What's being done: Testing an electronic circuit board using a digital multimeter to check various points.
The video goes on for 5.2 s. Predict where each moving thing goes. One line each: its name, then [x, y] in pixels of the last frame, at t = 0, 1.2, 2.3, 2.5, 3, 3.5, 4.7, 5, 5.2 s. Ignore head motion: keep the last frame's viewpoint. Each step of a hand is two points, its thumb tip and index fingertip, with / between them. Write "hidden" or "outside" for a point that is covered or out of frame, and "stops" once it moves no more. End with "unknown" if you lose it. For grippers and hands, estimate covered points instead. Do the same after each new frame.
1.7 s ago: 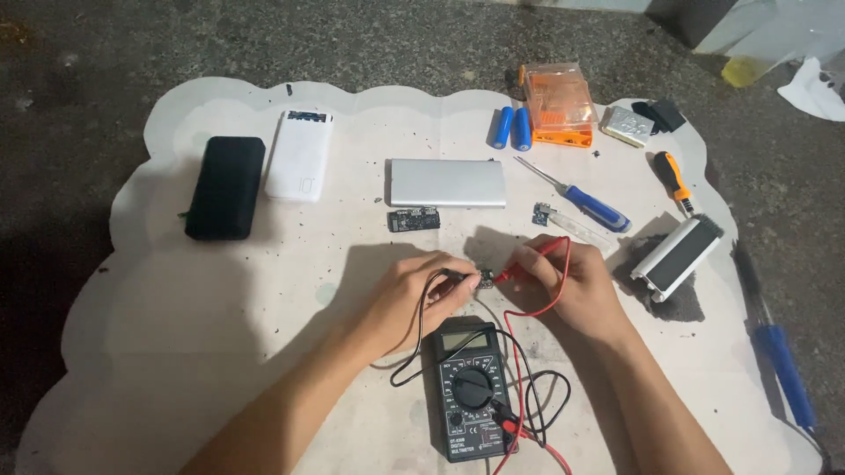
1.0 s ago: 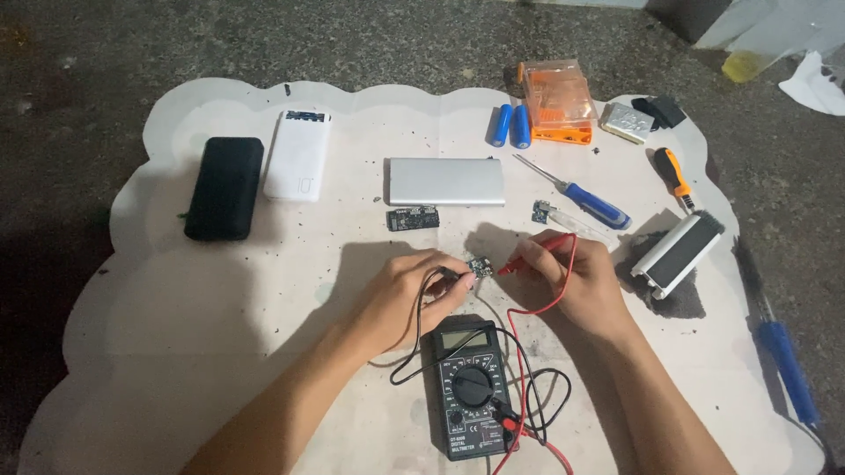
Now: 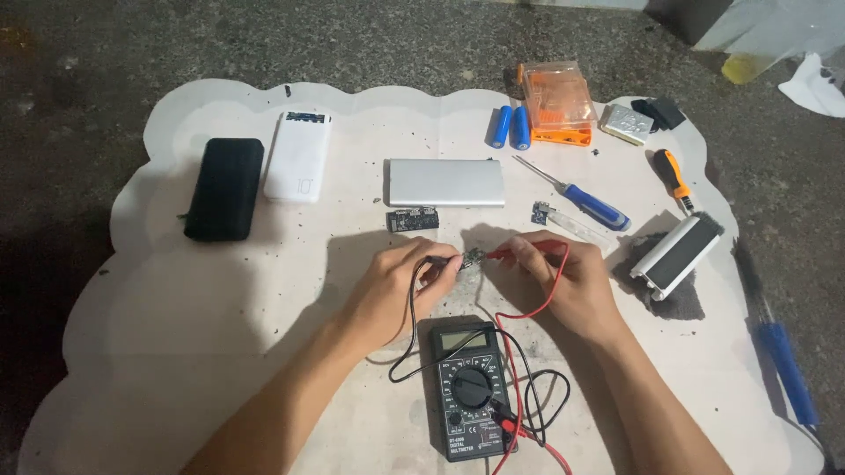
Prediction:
small blue circuit board: [471, 257] [462, 256] [460, 253] [457, 251] stops
black multimeter probe: [440, 261] [423, 248] [426, 252] [423, 245] [408, 226] [403, 221] [411, 229] stops
red multimeter probe: [522, 251] [511, 237] [512, 235] [511, 234] [510, 229] [510, 227] [504, 243] [507, 232] [515, 231]
left hand: [459, 260]/[460, 259] [444, 246]/[444, 250] [444, 245]/[447, 249] [437, 245]/[441, 245] [418, 223]/[422, 230] [416, 218]/[419, 226] [425, 227]/[425, 235] stops
right hand: [517, 242]/[504, 250] [496, 227]/[488, 244] [493, 226]/[488, 245] [494, 224]/[488, 241] [494, 217]/[485, 236] [499, 215]/[494, 239] [492, 234]/[488, 241] [496, 224]/[487, 244] [501, 218]/[486, 238]

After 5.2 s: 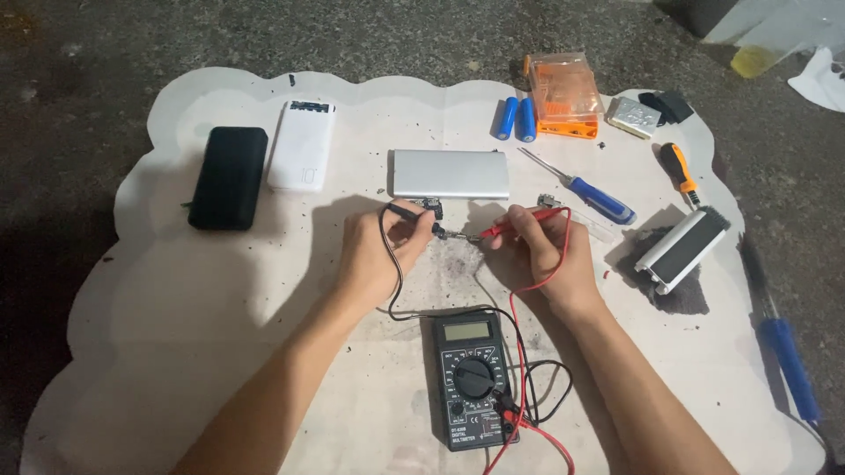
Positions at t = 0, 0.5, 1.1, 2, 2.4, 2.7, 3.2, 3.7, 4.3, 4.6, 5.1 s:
black multimeter probe: [415, 219] [413, 222] [420, 236] stops
red multimeter probe: [519, 222] [531, 223] [518, 235] [530, 234] [525, 240] [524, 241] [522, 239] [521, 237] [531, 236] stops
left hand: [430, 218]/[430, 224] [430, 220]/[430, 227] [436, 237]/[439, 240] stops
right hand: [505, 209]/[489, 230] [523, 207]/[507, 225] [507, 222]/[497, 244] [522, 220]/[510, 247] [509, 226]/[499, 245] [512, 226]/[500, 241] [512, 224]/[499, 236] [508, 225]/[497, 239] [522, 221]/[509, 245] stops

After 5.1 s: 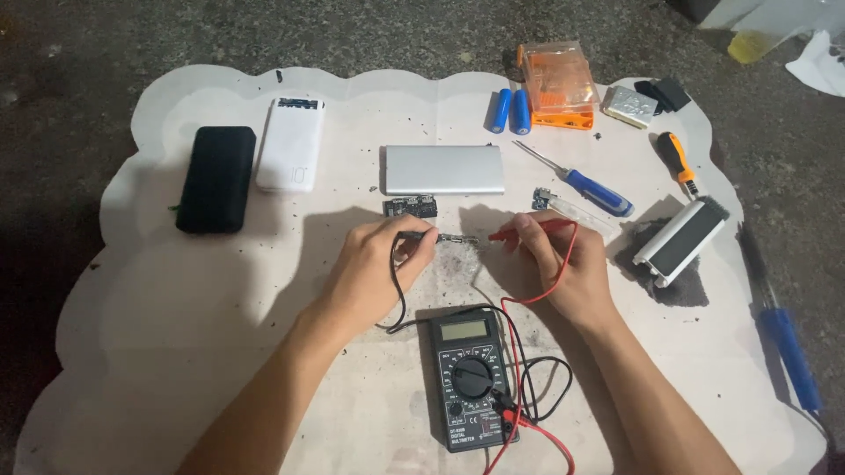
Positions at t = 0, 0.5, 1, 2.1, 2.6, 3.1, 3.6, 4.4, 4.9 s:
small blue circuit board: [457, 239] [458, 239] [459, 239] [454, 239] [454, 237] [453, 239] [452, 237] [470, 236] [488, 231]
black multimeter probe: [416, 235] [416, 235] [416, 237] [416, 252] [415, 251] [415, 252] [416, 251] [420, 246] [436, 238]
red multimeter probe: [527, 230] [531, 227] [529, 229] [521, 235] [528, 230] [522, 235] [520, 236] [528, 234] [544, 215]
left hand: [434, 234]/[435, 237] [435, 234]/[436, 240] [436, 235]/[438, 239] [437, 252]/[435, 247] [438, 248]/[436, 248] [440, 248]/[437, 245] [437, 250]/[437, 245] [448, 243]/[447, 239] [463, 242]/[465, 239]
right hand: [518, 214]/[505, 236] [523, 212]/[511, 237] [521, 216]/[508, 237] [504, 220]/[502, 248] [516, 217]/[503, 238] [505, 224]/[492, 240] [504, 227]/[492, 244] [519, 219]/[503, 241] [543, 196]/[528, 214]

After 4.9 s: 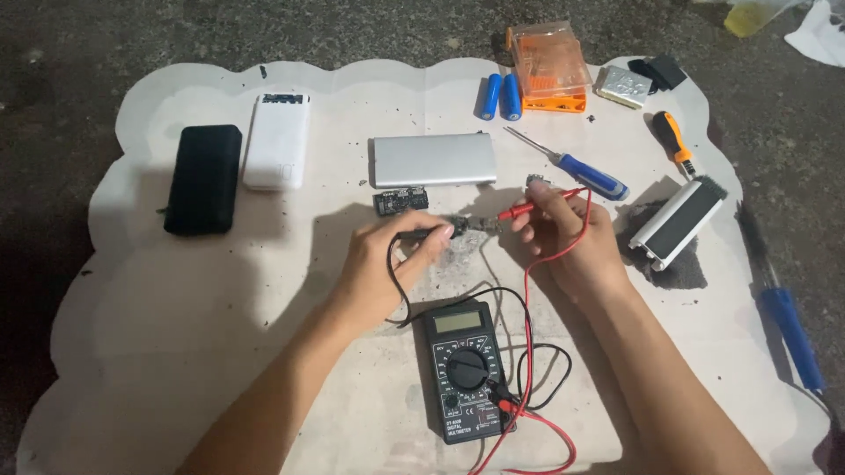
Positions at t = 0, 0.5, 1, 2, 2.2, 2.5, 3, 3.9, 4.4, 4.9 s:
black multimeter probe: [422, 234] [444, 235] [450, 236] [429, 229] [437, 235] stops
red multimeter probe: [535, 205] [539, 200] [545, 201] [536, 219] [533, 224] [531, 219] [534, 216] [533, 217] [549, 202] [540, 209]
left hand: [450, 236]/[453, 233] [471, 232]/[478, 220] [475, 231]/[484, 217] [458, 223]/[462, 218] [463, 227]/[467, 223] [464, 224]/[467, 224] [462, 227]/[467, 228] stops
right hand: [533, 186]/[518, 205] [536, 179]/[525, 201] [539, 182]/[530, 204] [522, 210]/[513, 224] [520, 217]/[511, 228] [521, 209]/[521, 229] [519, 203]/[516, 221] [519, 204]/[518, 216] [549, 180]/[536, 200] [532, 184]/[526, 212]

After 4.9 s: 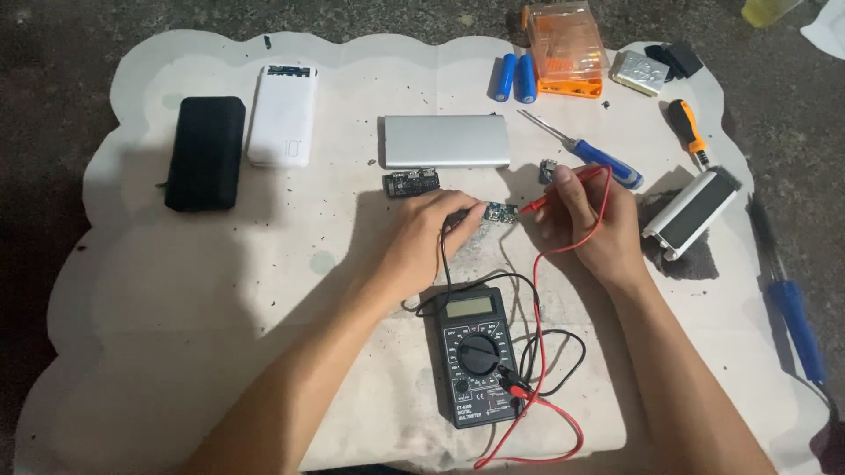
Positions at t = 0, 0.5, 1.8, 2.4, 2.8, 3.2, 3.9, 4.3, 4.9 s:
black multimeter probe: [457, 218] [457, 216] [456, 218] [456, 215] [455, 216] [452, 216] [452, 217] [431, 204] [434, 200]
left hand: [481, 209]/[482, 217] [481, 207]/[484, 214] [480, 207]/[484, 214] [482, 207]/[485, 213] [479, 207]/[483, 213] [479, 207]/[483, 211] [478, 208]/[480, 213] [453, 199]/[447, 215] [456, 197]/[454, 211]

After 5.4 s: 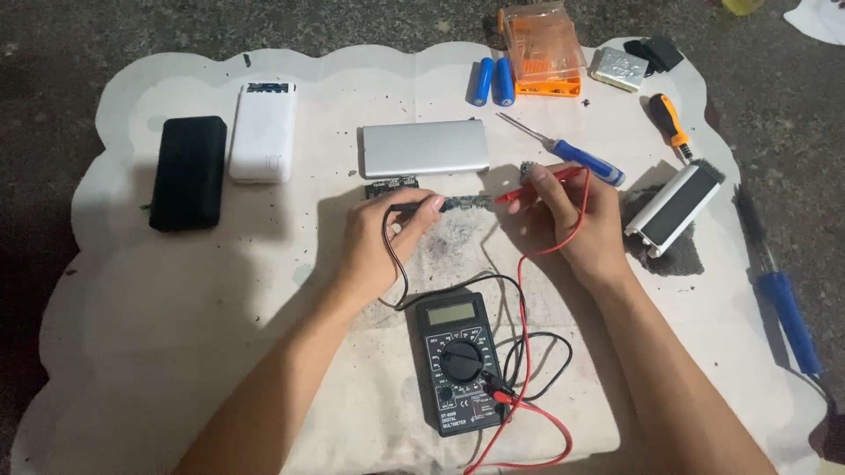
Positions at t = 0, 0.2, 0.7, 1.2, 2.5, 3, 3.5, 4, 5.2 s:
small blue circuit board: [465, 202] [461, 190] [455, 183] [452, 211] [457, 237] [458, 229] [456, 227] [450, 231] [450, 231]
black multimeter probe: [412, 206] [412, 202] [397, 192] [395, 205] [401, 218] [396, 215] [391, 208] [390, 207] [415, 218]
red multimeter probe: [533, 186] [531, 182] [523, 178] [522, 197] [519, 211] [527, 205] [522, 211] [522, 204] [495, 215]
left hand: [437, 195]/[442, 201] [438, 192]/[441, 185] [413, 182]/[417, 185] [412, 196]/[416, 214] [428, 207]/[422, 234] [417, 199]/[418, 227] [409, 193]/[416, 216] [405, 193]/[405, 220] [434, 212]/[432, 230]
right hand: [523, 165]/[519, 183] [518, 164]/[515, 176] [511, 170]/[500, 175] [511, 178]/[503, 202] [510, 188]/[509, 220] [523, 186]/[510, 216] [513, 185]/[503, 216] [518, 181]/[508, 215] [493, 201]/[488, 221]

